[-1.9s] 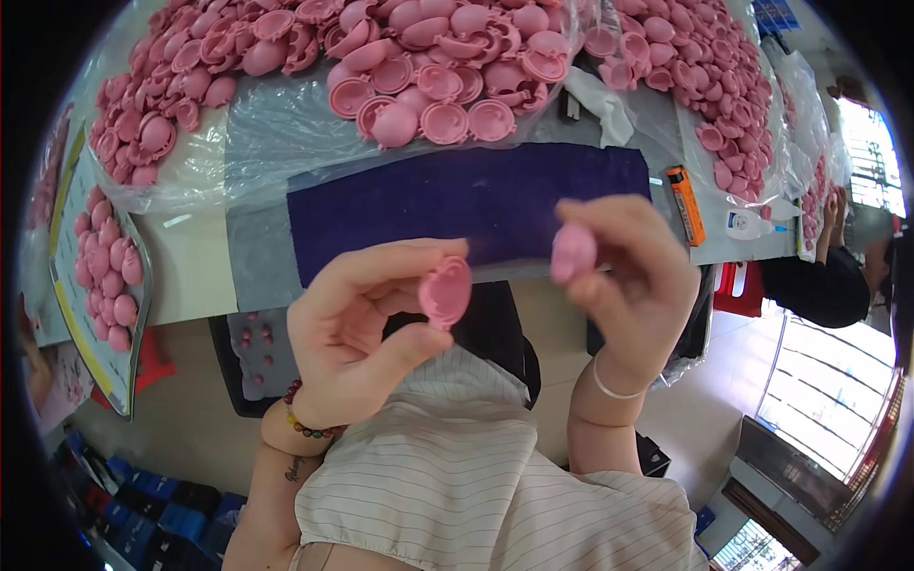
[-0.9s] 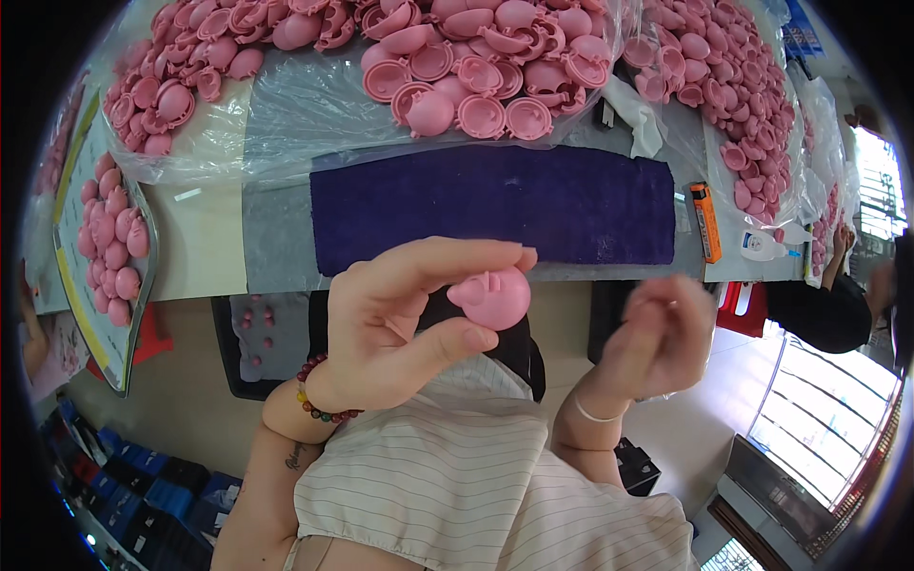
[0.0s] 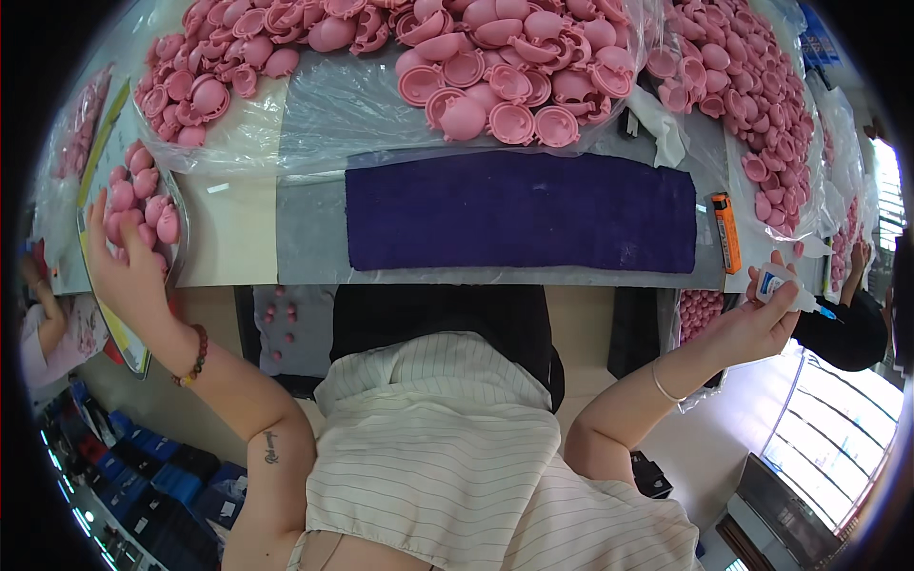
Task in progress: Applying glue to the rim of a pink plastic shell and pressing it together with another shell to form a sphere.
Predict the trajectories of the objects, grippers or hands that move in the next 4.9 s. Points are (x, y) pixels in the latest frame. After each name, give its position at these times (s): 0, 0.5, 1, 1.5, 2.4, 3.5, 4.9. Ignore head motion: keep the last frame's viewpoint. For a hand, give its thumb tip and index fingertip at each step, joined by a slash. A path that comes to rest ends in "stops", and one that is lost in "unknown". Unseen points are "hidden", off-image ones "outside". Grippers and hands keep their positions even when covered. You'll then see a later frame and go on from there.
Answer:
glue bottle with blue nozzle: (784, 290) (736, 314) (712, 307) (700, 312) (663, 343) (635, 404) (778, 262)
pink plastic half shell: (463, 117) (463, 117) (477, 120) (467, 113) (523, 320) (524, 328) (498, 341)
left hand: (124, 205)/(111, 191) (428, 135)/(431, 104) (459, 140)/(456, 109) (459, 119)/(460, 87) (501, 363)/(522, 268) (505, 382)/(513, 276) (461, 375)/(506, 297)
right hand: (797, 284)/(791, 266) (749, 314)/(744, 281) (720, 309)/(716, 270) (701, 315)/(700, 270) (667, 375)/(659, 287) (640, 510)/(642, 347) (778, 259)/(805, 278)

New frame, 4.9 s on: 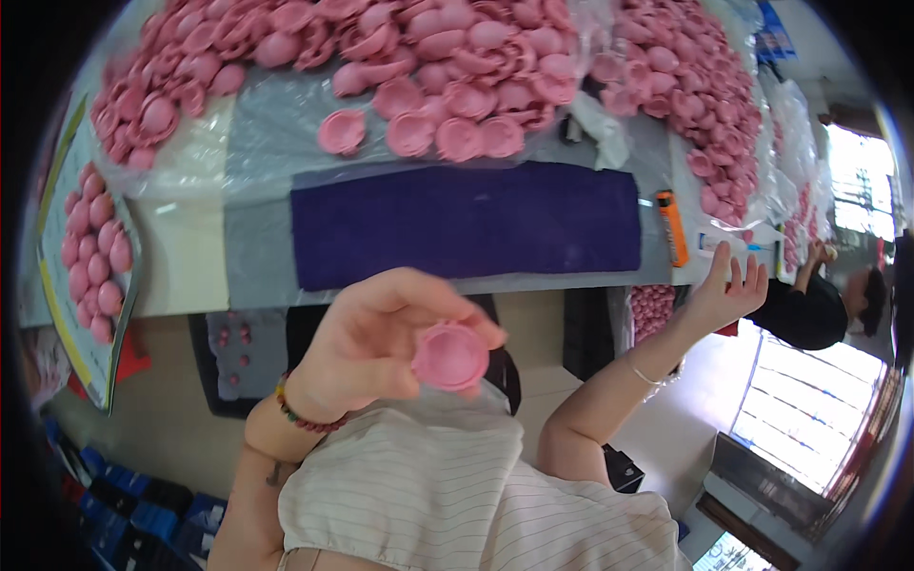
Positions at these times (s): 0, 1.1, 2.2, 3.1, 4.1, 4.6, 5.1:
glue bottle with blue nozzle: (728, 253) (721, 246) (721, 246) (712, 259) (644, 313) (583, 333) (663, 332)
pink plastic half shell: (450, 355) (432, 360) (462, 321) (378, 347) hidden hidden hidden
small pink plastic shell: hidden (599, 234) (472, 305) (371, 328) hidden hidden hidden
pink plastic half shell: (341, 131) (341, 131) (341, 131) (341, 131) (348, 138) (480, 323) (468, 322)
left hand: (417, 391)/(455, 311) (414, 410)/(416, 312) (468, 363)/(472, 271) (328, 406)/(408, 308) (355, 177)/(366, 145) (486, 365)/(491, 288) (450, 367)/(467, 273)
right hand: (728, 249)/(758, 265) (612, 224)/(624, 224) (472, 329)/(510, 317) (711, 246)/(714, 228) (647, 324)/(641, 270) (607, 368)/(558, 292) (677, 370)/(688, 279)

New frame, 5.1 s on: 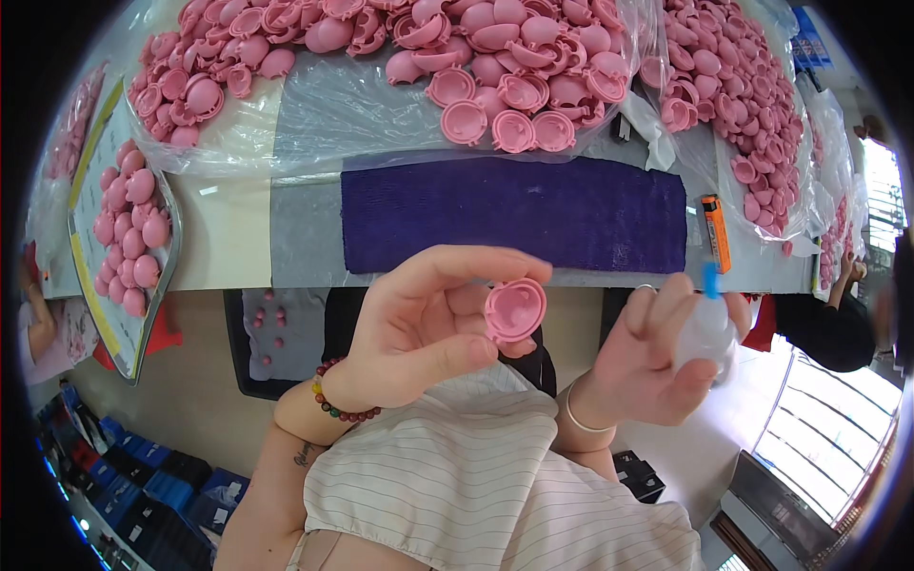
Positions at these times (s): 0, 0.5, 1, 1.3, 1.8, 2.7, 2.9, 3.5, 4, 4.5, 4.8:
glue bottle with blue nozzle: (706, 331) (627, 413) (633, 394) (642, 392) (742, 325) (758, 249) stops
pink plastic half shell: (516, 310) (516, 316) (518, 320) (513, 321) (491, 317) (488, 361) (485, 353) (467, 281) (500, 299) (498, 313) (489, 334)
small pink plastic shell: hidden hidden hidden hidden hidden (677, 113) (665, 170) (572, 214) (520, 296) (487, 299) (466, 329)
left hand: (494, 354)/(517, 262) (491, 354)/(514, 270) (492, 358)/(516, 274) (499, 369)/(507, 277) (472, 346)/(499, 263) (442, 367)/(501, 307) (449, 363)/(497, 301) (457, 332)/(457, 228) (494, 335)/(498, 258) (505, 377)/(498, 261) (492, 389)/(490, 299)
right hand: (716, 372)/(730, 282) (632, 511)/(623, 355) (646, 498)/(639, 339) (655, 487)/(646, 335) (755, 372)/(773, 303) (675, 146)/(669, 121) (672, 187)/(675, 163) (579, 240)/(596, 199) (504, 327)/(538, 266) (624, 309)/(647, 300) (764, 272)/(787, 289)

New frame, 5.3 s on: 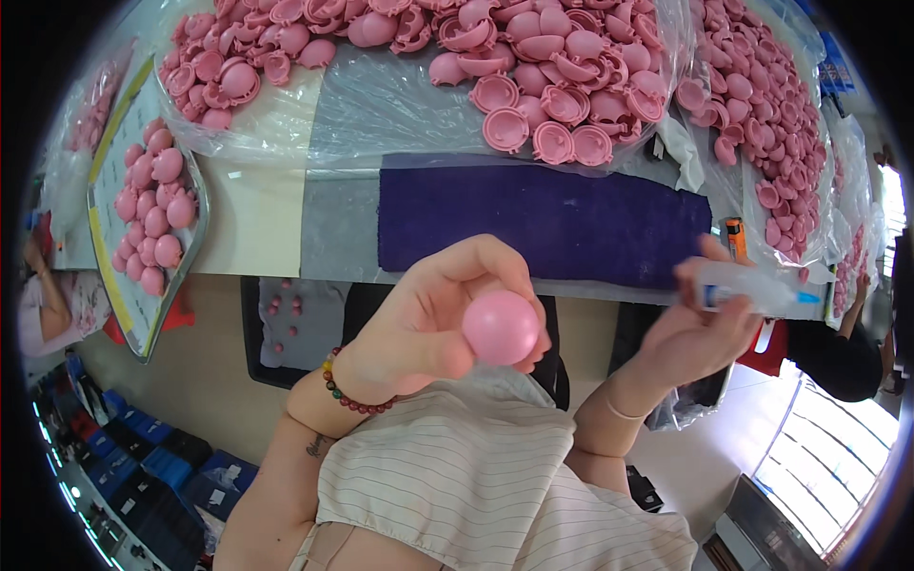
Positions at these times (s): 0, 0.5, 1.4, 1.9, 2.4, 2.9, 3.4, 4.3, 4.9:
glue bottle with blue nozzle: (745, 290) (717, 317) (698, 335) (692, 343) (681, 344) (678, 345) (652, 426) (660, 411) (729, 376)
pink plastic half shell: (501, 327) (203, 205) hidden hidden hidden hidden hidden hidden hidden
pink plastic half shell: (448, 69) (448, 69) (424, 114) (413, 138) (377, 143) (469, 266) (541, 326) (541, 335) (534, 335)
left hand: (464, 365)/(520, 299) (222, 231)/(192, 190) (443, 131)/(468, 84) (388, 141)/(406, 116) (372, 148)/(381, 125) (393, 269)/(438, 177) (505, 363)/(529, 272) (511, 370)/(535, 291) (496, 360)/(524, 294)
right hand: (753, 296)/(750, 261) (724, 330)/(715, 274) (704, 353)/(699, 296) (701, 363)/(690, 300) (690, 368)/(677, 300) (693, 375)/(700, 293) (620, 518)/(648, 373) (660, 511)/(673, 353) (736, 451)/(770, 344)

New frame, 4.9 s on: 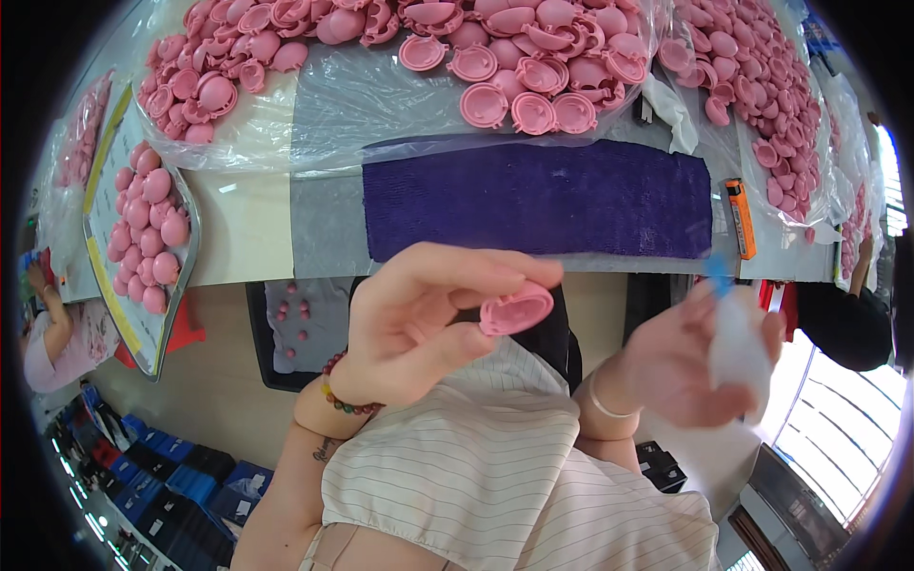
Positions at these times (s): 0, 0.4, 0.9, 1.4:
glue bottle with blue nozzle: (737, 343) (785, 236) (795, 230) (795, 230)
pink plastic half shell: (516, 310) (498, 322) (486, 311) (518, 320)
small pink plastic shell: (717, 111) (717, 111) (717, 111) (625, 204)
left hand: (488, 340)/(509, 270) (467, 322)/(508, 252) (419, 321)/(501, 247) (484, 365)/(517, 271)
right hand: (750, 423)/(778, 307) (785, 239)/(804, 244) (740, 146)/(741, 122) (634, 224)/(641, 191)

